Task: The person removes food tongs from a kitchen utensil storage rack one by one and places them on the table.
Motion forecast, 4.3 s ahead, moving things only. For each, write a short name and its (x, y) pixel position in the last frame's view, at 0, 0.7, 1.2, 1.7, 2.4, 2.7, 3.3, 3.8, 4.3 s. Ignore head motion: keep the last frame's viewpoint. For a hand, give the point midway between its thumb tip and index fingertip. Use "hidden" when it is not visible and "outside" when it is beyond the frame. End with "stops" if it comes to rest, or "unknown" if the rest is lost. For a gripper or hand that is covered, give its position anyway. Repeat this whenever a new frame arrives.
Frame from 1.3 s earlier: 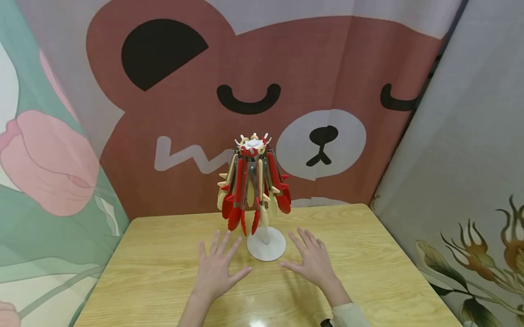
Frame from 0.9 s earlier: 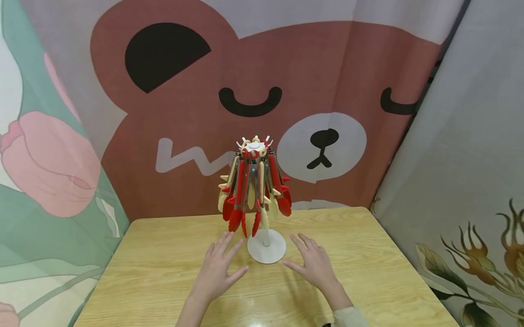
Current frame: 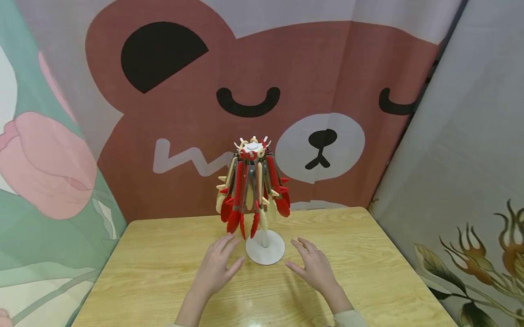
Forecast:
left hand: (244, 251) (240, 238) (237, 225) (234, 211) (242, 197) (245, 189) (248, 174) (251, 160) (256, 157)

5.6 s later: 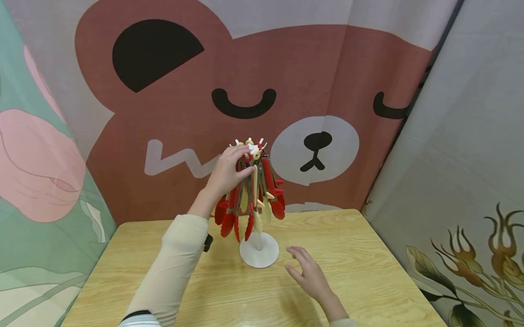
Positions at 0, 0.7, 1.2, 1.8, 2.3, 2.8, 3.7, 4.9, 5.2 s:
right hand: (288, 259) (286, 258) (282, 251) (276, 234) (272, 219) (272, 210) (269, 203) stops

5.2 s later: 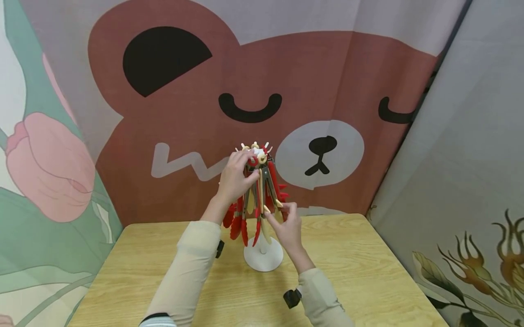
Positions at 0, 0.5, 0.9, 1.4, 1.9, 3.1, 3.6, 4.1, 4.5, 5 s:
cream and steel food tongs: (267, 200) (269, 202) (270, 203) (268, 204) (270, 204) (275, 201) (278, 203) (283, 206) (286, 211) (288, 216)
right hand: (275, 210) (277, 210) (278, 211) (271, 212) (274, 213) (278, 210) (281, 212) (284, 215) (286, 219) (289, 224)

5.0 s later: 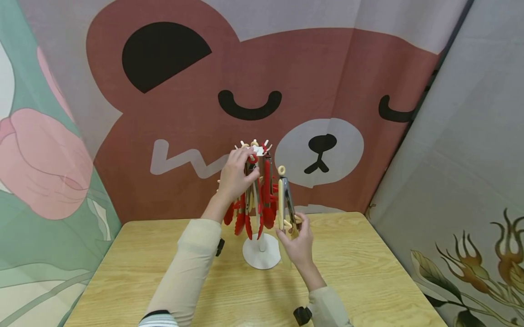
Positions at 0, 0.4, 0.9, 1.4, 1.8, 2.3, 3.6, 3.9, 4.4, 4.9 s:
cream and steel food tongs: (287, 214) (289, 218) (292, 224) (293, 229) (292, 233) (292, 236) (292, 247) (291, 248) stops
right hand: (288, 222) (289, 226) (292, 231) (293, 236) (294, 239) (293, 242) (293, 252) stops

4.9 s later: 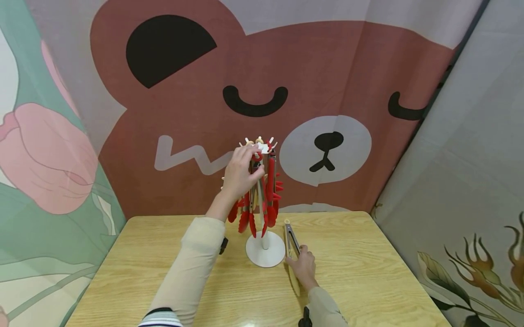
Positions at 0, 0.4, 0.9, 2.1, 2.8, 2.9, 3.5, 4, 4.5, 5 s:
right hand: (295, 254) (296, 254) (295, 254) (295, 254) (298, 247) (299, 245) (297, 227) (294, 218) (292, 211) (288, 202)

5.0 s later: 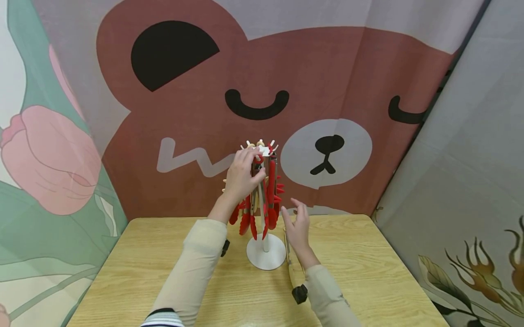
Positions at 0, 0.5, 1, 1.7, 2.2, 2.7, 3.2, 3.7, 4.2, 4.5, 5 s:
right hand: (289, 204) (284, 198) (280, 195) (277, 193) (278, 193) (272, 200) (275, 203) (281, 196) stops

